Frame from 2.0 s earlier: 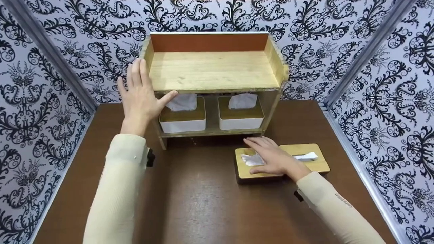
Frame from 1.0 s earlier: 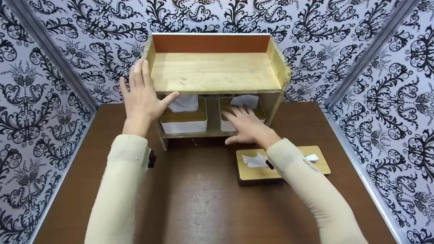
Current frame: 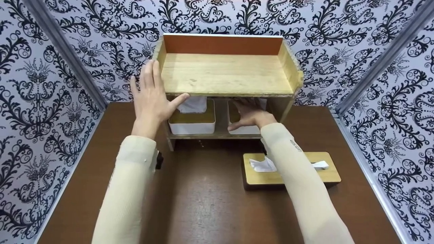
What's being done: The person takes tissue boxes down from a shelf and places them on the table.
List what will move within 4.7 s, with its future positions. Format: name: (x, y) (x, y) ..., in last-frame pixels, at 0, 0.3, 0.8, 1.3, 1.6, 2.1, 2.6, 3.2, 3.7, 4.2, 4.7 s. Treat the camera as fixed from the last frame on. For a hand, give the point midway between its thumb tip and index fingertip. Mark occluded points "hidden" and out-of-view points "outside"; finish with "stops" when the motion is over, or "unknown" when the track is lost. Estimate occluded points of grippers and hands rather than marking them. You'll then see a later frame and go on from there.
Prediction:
white tissue box with wooden lid: (249, 117) (249, 117) (249, 118) (248, 118) (248, 119) (247, 122) (246, 129) (244, 141) (235, 153) (223, 161) (219, 166)
right hand: (230, 115) (231, 117) (233, 117) (232, 117) (230, 117) (227, 122) (225, 131) (225, 142) (215, 154) (204, 163) (199, 168)

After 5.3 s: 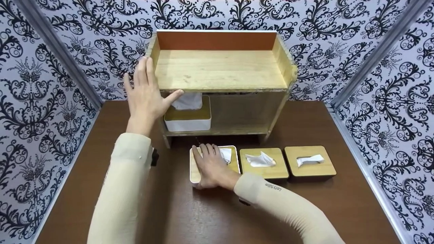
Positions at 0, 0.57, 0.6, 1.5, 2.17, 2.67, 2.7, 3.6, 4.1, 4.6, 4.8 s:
right hand: (195, 167) (196, 169) (196, 169) (196, 170) (196, 172) (196, 173) (196, 173) (202, 151) (205, 130) (200, 118) (199, 114)

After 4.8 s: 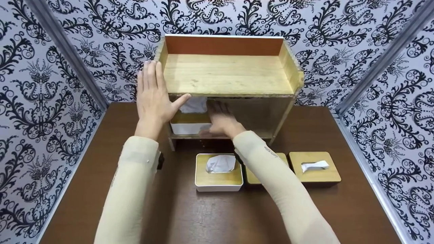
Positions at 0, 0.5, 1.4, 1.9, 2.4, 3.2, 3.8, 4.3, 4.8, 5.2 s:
white tissue box with wooden lid: (193, 117) (193, 117) (193, 117) (192, 118) (192, 118) (197, 124) (200, 131) (196, 139) (182, 150) (169, 159)
right hand: (204, 118) (199, 116) (190, 117) (189, 117) (190, 117) (194, 123) (198, 132) (195, 141) (181, 152) (167, 161)

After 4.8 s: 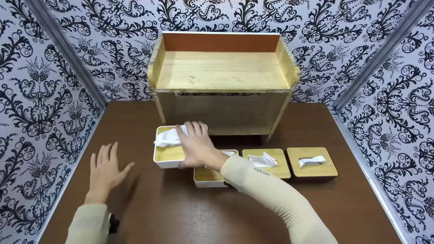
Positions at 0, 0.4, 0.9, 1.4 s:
white tissue box with wooden lid: (180, 146) (167, 155) (159, 166) (161, 170)
left hand: (126, 154) (123, 171) (119, 179) (121, 180)
right hand: (179, 148) (166, 157) (158, 168) (160, 172)

